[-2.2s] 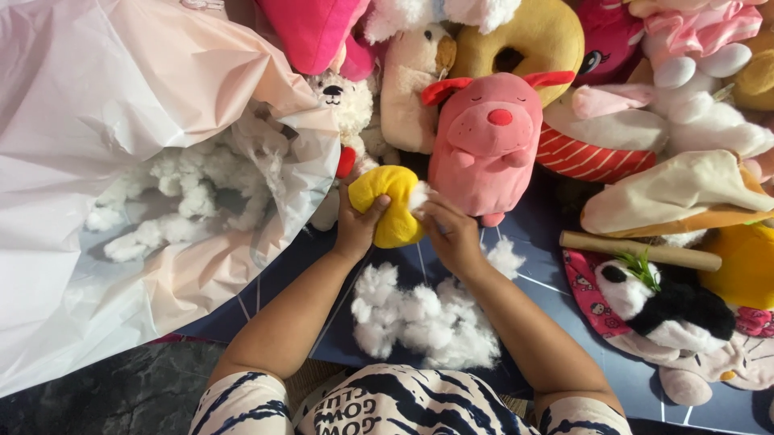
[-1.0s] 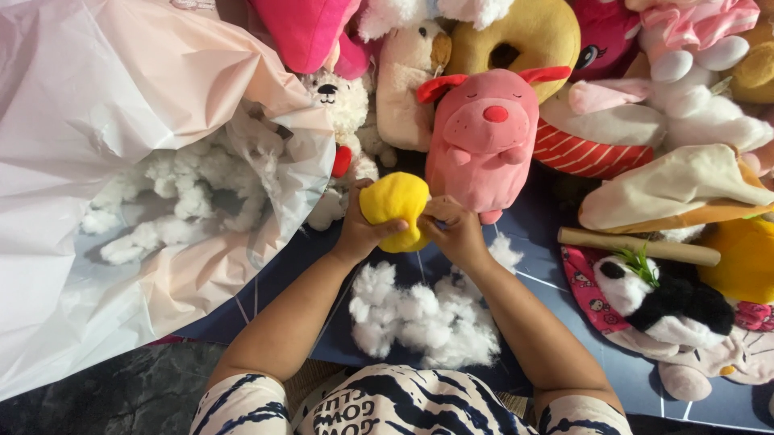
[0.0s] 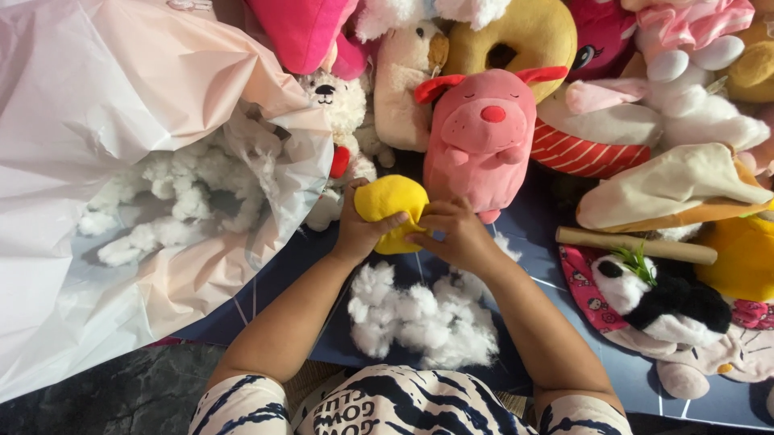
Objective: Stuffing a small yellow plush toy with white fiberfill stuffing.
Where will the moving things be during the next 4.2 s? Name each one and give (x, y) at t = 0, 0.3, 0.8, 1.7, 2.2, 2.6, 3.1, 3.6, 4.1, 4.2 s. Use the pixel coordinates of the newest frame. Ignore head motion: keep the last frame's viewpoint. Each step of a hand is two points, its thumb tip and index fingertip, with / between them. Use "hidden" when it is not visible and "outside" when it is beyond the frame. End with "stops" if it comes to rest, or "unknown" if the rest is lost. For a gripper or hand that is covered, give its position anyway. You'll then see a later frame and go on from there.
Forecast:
small yellow plush toy: (392, 211) (400, 216) (392, 201) (389, 196) (390, 196) (392, 202) (392, 210) (396, 207) (390, 201) (393, 212)
larger white fiberfill clump: (504, 249) (504, 249) (504, 249) (504, 249) (446, 224) (438, 193) (420, 211) (435, 213) (424, 209) (423, 214)
left hand: (403, 218)/(368, 185) (405, 230)/(369, 187) (395, 208)/(357, 175) (385, 196)/(373, 171) (386, 200)/(372, 171) (394, 209)/(380, 176) (398, 223)/(381, 177) (404, 226)/(381, 182) (405, 228)/(376, 181) (405, 236)/(382, 187)
right hand: (406, 238)/(419, 230) (415, 242)/(430, 230) (424, 215)/(433, 183) (484, 287)/(472, 238) (466, 220)/(457, 191) (457, 204)/(454, 183) (419, 227)/(426, 233) (436, 210)/(463, 190) (398, 239)/(413, 216) (410, 234)/(414, 234)

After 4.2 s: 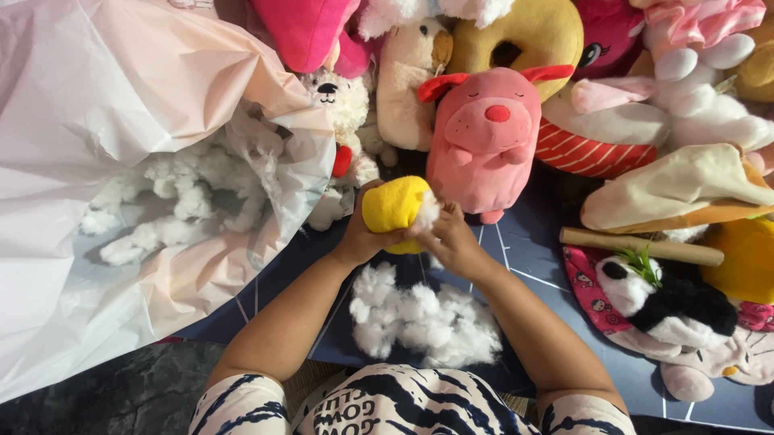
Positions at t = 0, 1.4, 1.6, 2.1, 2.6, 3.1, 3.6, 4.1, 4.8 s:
small yellow plush toy: (395, 211) (401, 215) (393, 205) (399, 209) (409, 218) (405, 213) (409, 215) stops
left hand: (408, 235)/(384, 186) (410, 238)/(386, 187) (400, 223)/(374, 176) (406, 238)/(379, 185) (417, 244)/(395, 192) (409, 235)/(385, 185) (410, 241)/(387, 187) (408, 231)/(390, 184) (398, 211)/(392, 194)
right hand: (413, 234)/(416, 234) (421, 235)/(415, 237) (430, 213)/(434, 200) (429, 216)/(432, 205) (432, 222)/(437, 214) (441, 213)/(439, 205) (442, 218)/(442, 215) (440, 205)/(444, 196) (427, 219)/(430, 198)

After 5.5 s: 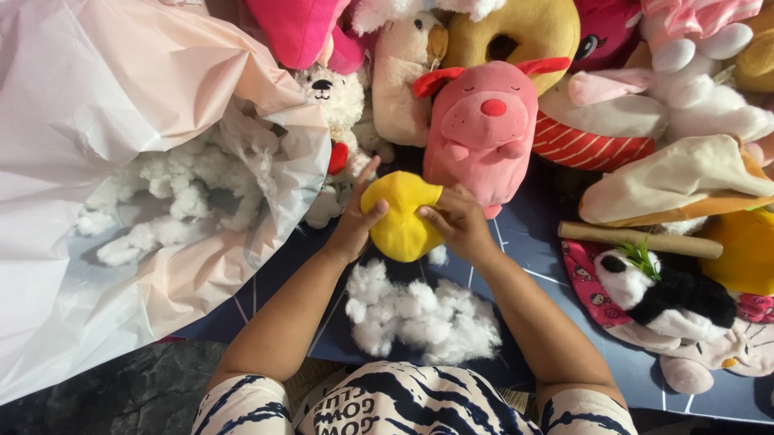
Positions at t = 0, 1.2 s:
small yellow plush toy: (403, 215) (400, 194)
left hand: (395, 201)/(380, 157) (401, 214)/(396, 196)
right hand: (419, 210)/(421, 208) (429, 222)/(433, 190)

